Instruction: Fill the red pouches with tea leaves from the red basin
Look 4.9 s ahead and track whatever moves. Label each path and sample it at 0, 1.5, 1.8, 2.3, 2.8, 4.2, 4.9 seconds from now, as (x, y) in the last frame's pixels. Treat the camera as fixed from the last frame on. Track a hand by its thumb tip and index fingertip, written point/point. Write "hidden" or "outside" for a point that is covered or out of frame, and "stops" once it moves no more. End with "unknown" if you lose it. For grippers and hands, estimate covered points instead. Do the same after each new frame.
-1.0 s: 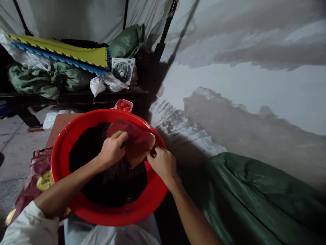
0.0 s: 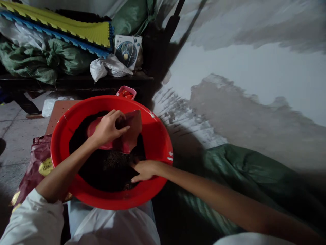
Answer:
left hand: (126, 127)/(124, 121) (133, 134)/(130, 130) (133, 137)/(131, 133) (131, 135)/(129, 131) (130, 135)/(129, 129) (118, 120)/(117, 119) (119, 121)/(119, 121)
right hand: (132, 182)/(130, 165) (142, 176)/(142, 176) (113, 188)/(109, 168) (135, 184)/(131, 177) (139, 159)/(140, 158) (101, 191)/(93, 171) (130, 186)/(125, 172)

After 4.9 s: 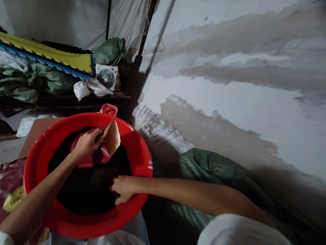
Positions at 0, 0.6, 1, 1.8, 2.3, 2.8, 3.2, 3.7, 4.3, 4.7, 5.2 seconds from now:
handful of tea leaves: hidden (130, 156) (121, 141) (120, 142) hidden hidden hidden hidden hidden hidden hidden
handful of tea leaves: hidden hidden hidden hidden hidden hidden hidden (131, 161) (128, 127) (126, 123) (126, 122)
left hand: (102, 137)/(102, 137) (108, 145)/(108, 143) (108, 145)/(108, 143) (108, 144)/(107, 143) (106, 142)/(106, 142) (97, 131)/(98, 130) (102, 135)/(102, 136) (103, 138)/(104, 137) stops
right hand: (117, 205)/(112, 191) (120, 156)/(120, 154) (116, 135)/(115, 136) (119, 133)/(117, 134) (123, 136)/(118, 130) unknown

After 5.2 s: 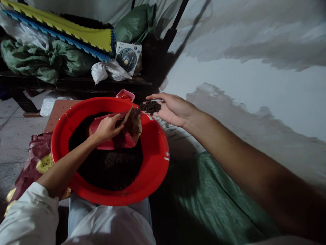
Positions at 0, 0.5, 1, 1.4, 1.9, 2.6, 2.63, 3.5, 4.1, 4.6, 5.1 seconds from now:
left hand: (123, 123)/(122, 122) (124, 123)/(124, 122) (117, 116)/(118, 116) stops
right hand: (150, 95)/(149, 99) (153, 94)/(144, 99) (145, 118)/(143, 117) (140, 130)/(139, 124) (137, 134)/(138, 132) (138, 140)/(136, 139) (138, 141)/(136, 139) (138, 134)/(137, 134) (139, 132)/(138, 133) (141, 134)/(140, 135) (141, 134)/(140, 135)

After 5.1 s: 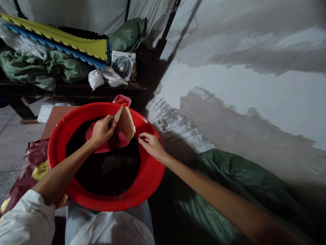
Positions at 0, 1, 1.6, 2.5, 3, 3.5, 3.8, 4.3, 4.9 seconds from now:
handful of tea leaves: hidden hidden hidden (145, 124) (130, 127) hidden hidden hidden hidden
right hand: (137, 138)/(136, 139) (129, 158)/(132, 155) (105, 195)/(101, 180) (136, 119)/(140, 120) (137, 112)/(135, 110) (110, 163)/(114, 154) (107, 186)/(100, 171) (134, 165)/(127, 160) (132, 118)/(129, 114)

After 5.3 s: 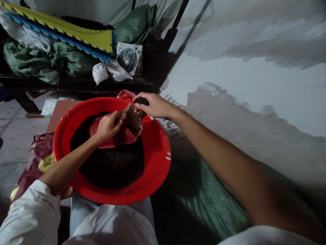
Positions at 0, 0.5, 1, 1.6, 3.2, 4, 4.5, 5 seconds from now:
handful of tea leaves: hidden hidden hidden hidden hidden (154, 126) (143, 104) (141, 106)
right hand: (135, 105)/(131, 102) (140, 127)/(139, 128) (106, 179)/(110, 165) (131, 176)/(131, 163) unknown

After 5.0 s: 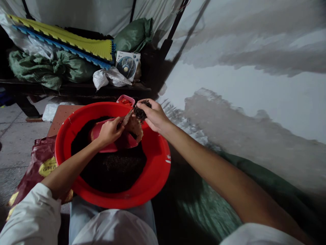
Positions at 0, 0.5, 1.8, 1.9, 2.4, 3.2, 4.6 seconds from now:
red tea pouch: (118, 134) (118, 134) (118, 128) (122, 127) (124, 128) (116, 127) (123, 125)
left hand: (123, 125)/(124, 121) (123, 125)/(124, 121) (112, 109)/(115, 112) (112, 108)/(112, 113) (118, 112)/(116, 117) (98, 97)/(112, 110) (109, 110)/(106, 111)
right hand: (135, 103)/(139, 104) (137, 103)/(139, 104) (127, 112)/(120, 100) (128, 114)/(118, 103) unknown

